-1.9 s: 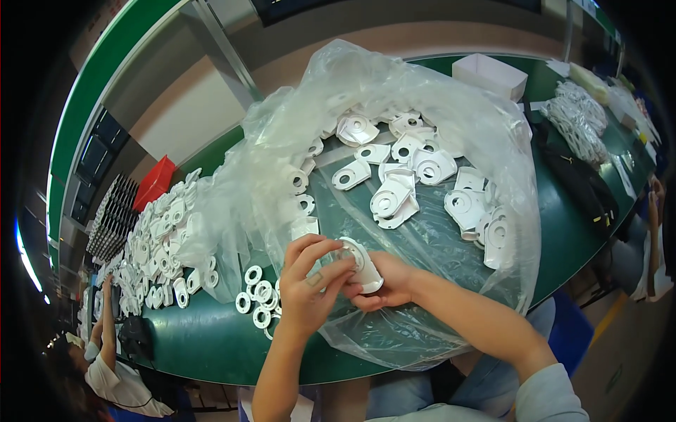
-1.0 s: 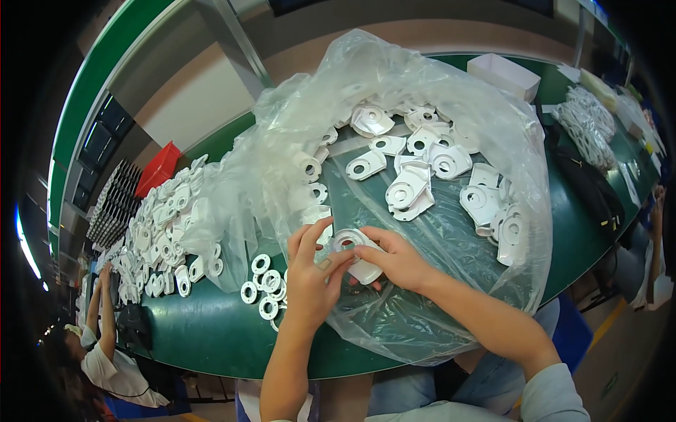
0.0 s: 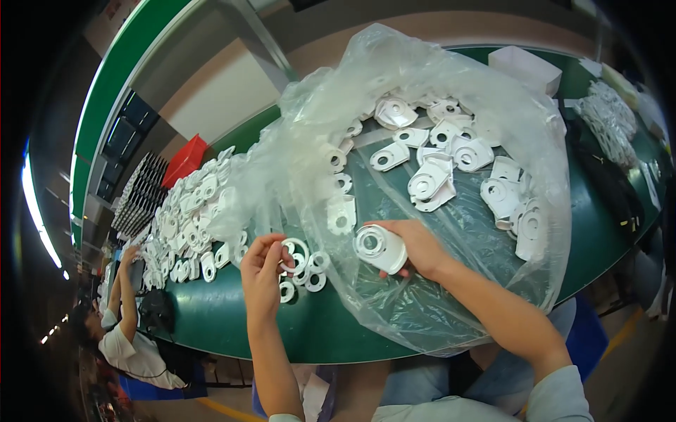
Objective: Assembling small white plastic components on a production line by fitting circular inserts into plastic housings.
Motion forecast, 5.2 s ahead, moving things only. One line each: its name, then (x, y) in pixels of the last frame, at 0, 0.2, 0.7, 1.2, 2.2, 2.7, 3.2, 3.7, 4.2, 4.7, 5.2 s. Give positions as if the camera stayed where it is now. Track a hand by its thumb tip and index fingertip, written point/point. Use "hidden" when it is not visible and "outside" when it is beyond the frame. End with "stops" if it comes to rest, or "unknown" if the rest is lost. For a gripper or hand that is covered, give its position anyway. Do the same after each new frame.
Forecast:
thin white plastic ring: (294, 255) (332, 227) (362, 244) (361, 244) (367, 233) (368, 231) (372, 233) stops
left hand: (280, 243)/(286, 238) (318, 216)/(323, 208) (354, 231)/(354, 225) (354, 232)/(354, 227) (350, 234)/(352, 226) (354, 233)/(355, 225) (355, 233)/(358, 227) (358, 233)/(358, 230) (357, 235)/(359, 228) (359, 234)/(362, 226) (357, 234)/(358, 222)
right hand: (390, 223)/(367, 230) (383, 221)/(364, 241) (380, 220)/(365, 244) (372, 251)/(359, 242) (377, 241)/(364, 231) (378, 242)/(367, 226) (374, 252)/(368, 233) (374, 251)/(369, 234) (373, 247)/(370, 235) (379, 231)/(371, 233) (379, 228)/(373, 234)

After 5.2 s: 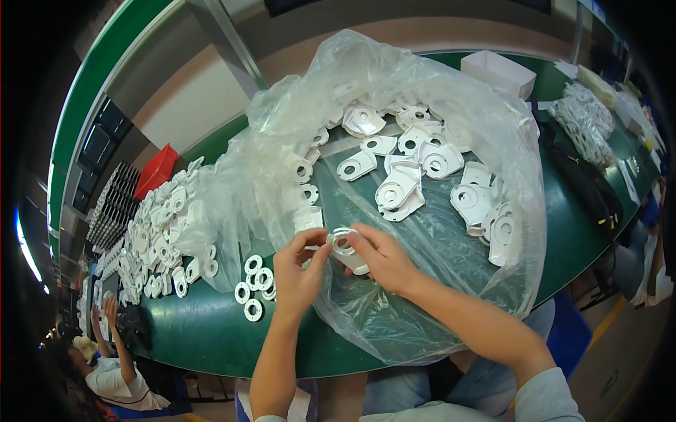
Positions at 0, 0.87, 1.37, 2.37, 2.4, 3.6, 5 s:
white plastic housing: (350, 251) (344, 250) (306, 273) hidden hidden hidden hidden
white plastic housing: (396, 190) (396, 190) (396, 190) (392, 189) (395, 188) (328, 262) (345, 259)
thin white plastic ring: (342, 241) (342, 244) (290, 267) hidden hidden hidden hidden
white circular insert: hidden hidden hidden (244, 198) (247, 196) (319, 258) (335, 256)
left hand: (325, 247)/(326, 234) (334, 253)/(332, 240) (281, 273)/(277, 265) (261, 207)/(261, 195) (262, 207)/(261, 196) (305, 247)/(308, 240) (240, 215)/(240, 214)
right hand: (347, 240)/(341, 246) (347, 249)/(347, 253) (368, 226)/(355, 246) (421, 173)/(403, 162) (417, 185)/(400, 168) (333, 283)/(315, 234) (344, 254)/(343, 252)

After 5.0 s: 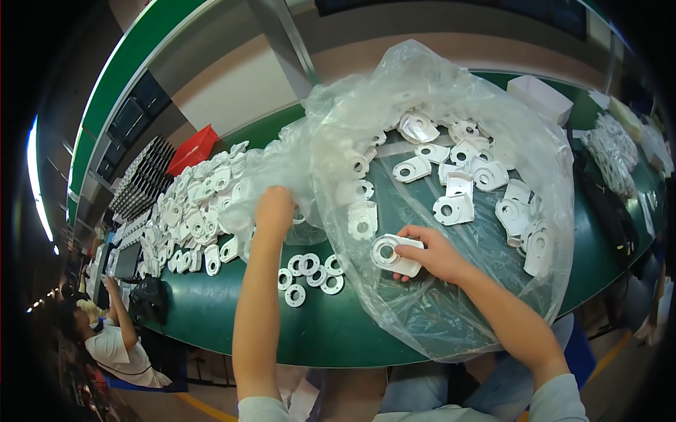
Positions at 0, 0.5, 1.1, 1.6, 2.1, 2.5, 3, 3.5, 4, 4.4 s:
white plastic housing: (397, 255) (394, 256) (393, 237) (397, 236) (397, 238) (399, 238) (398, 240) (393, 242) (393, 240) (398, 238)
white circular insert: (387, 251) (384, 252) (387, 227) (392, 225) (391, 228) (393, 228) (393, 229) (389, 232) (389, 231) (393, 228)
thin white plastic ring: hidden hidden (356, 216) (390, 227) (390, 228) (392, 228) (392, 230) (388, 233) (388, 232) (393, 228)
left hand: (286, 201)/(286, 201) (284, 203)/(288, 202) (343, 212)/(345, 208) (375, 229)/(374, 224) (378, 231)/(375, 224) (379, 233)/(376, 224) (380, 235)/(376, 224) (372, 230)/(373, 226) stops
right hand: (397, 250)/(394, 248) (396, 248)/(392, 249) (399, 251)/(391, 226) (400, 251)/(396, 223) (397, 243)/(395, 225) (398, 243)/(397, 226) (400, 243)/(399, 228) (402, 233)/(391, 229) (400, 236)/(391, 229) (400, 242)/(397, 226)

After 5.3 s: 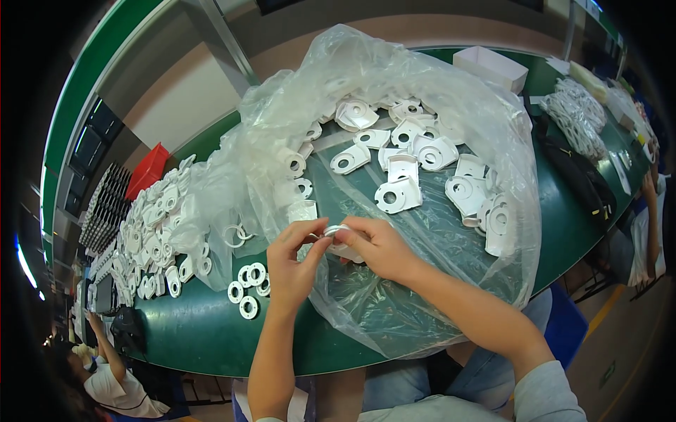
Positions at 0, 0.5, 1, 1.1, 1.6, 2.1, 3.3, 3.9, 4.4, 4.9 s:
white plastic housing: (344, 243) (351, 251) (235, 289) (180, 297) hidden hidden hidden hidden hidden hidden
white plastic housing: (398, 194) (398, 194) (398, 194) (398, 194) (398, 194) (403, 191) (336, 222) (330, 241) stops
white circular insert: (336, 232) (342, 246) (223, 292) (170, 300) hidden hidden hidden hidden hidden hidden
thin white plastic ring: (336, 230) (341, 245) (222, 292) (169, 300) hidden hidden hidden hidden hidden hidden
white plastic circular insert: (257, 274) (257, 274) (257, 274) (257, 274) (257, 274) (257, 262) (321, 262) (318, 239) (323, 241) (323, 241)
thin white plastic ring: (235, 236) (235, 236) (235, 236) (235, 236) (235, 236) (235, 236) (235, 236) (235, 236) (234, 226) (234, 218)
left hand: (326, 238)/(325, 222) (334, 243)/(334, 229) (209, 290)/(208, 285) (163, 295)/(164, 294) (235, 274)/(233, 263) (253, 273)/(250, 264) (306, 241)/(303, 231) (309, 232)/(304, 221) (252, 242)/(247, 230) (227, 229)/(225, 228)
right hand: (341, 230)/(338, 240) (345, 226)/(344, 244) (360, 221)/(353, 247) (356, 229)/(350, 248) (379, 210)/(363, 211) (411, 199)/(404, 176) (336, 233)/(335, 220) (332, 243)/(327, 236) (330, 236)/(333, 239) (331, 233)/(334, 238)

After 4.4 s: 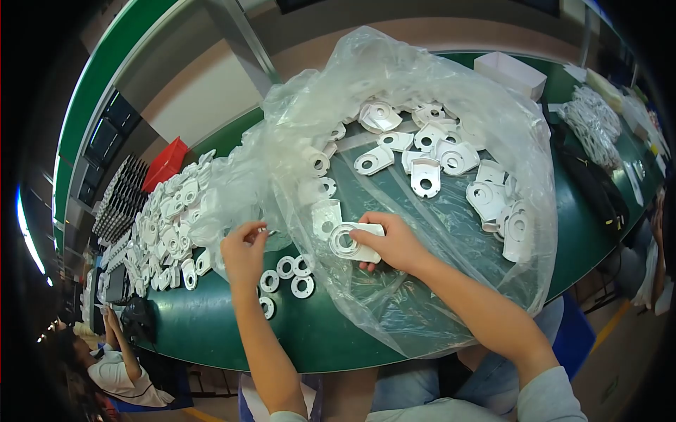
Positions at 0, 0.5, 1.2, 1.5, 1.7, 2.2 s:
thin white plastic ring: (255, 222) (254, 214) (241, 222) (323, 241) (333, 245) (339, 246)
left hand: (272, 239)/(267, 226) (246, 225)/(244, 224) (234, 220)/(236, 212) (311, 228)/(315, 224) (325, 231)/(329, 225) (329, 232)/(332, 225)
right hand: (352, 236)/(355, 239) (353, 233)/(356, 238) (357, 232)/(354, 236) (359, 254)/(348, 241) stops

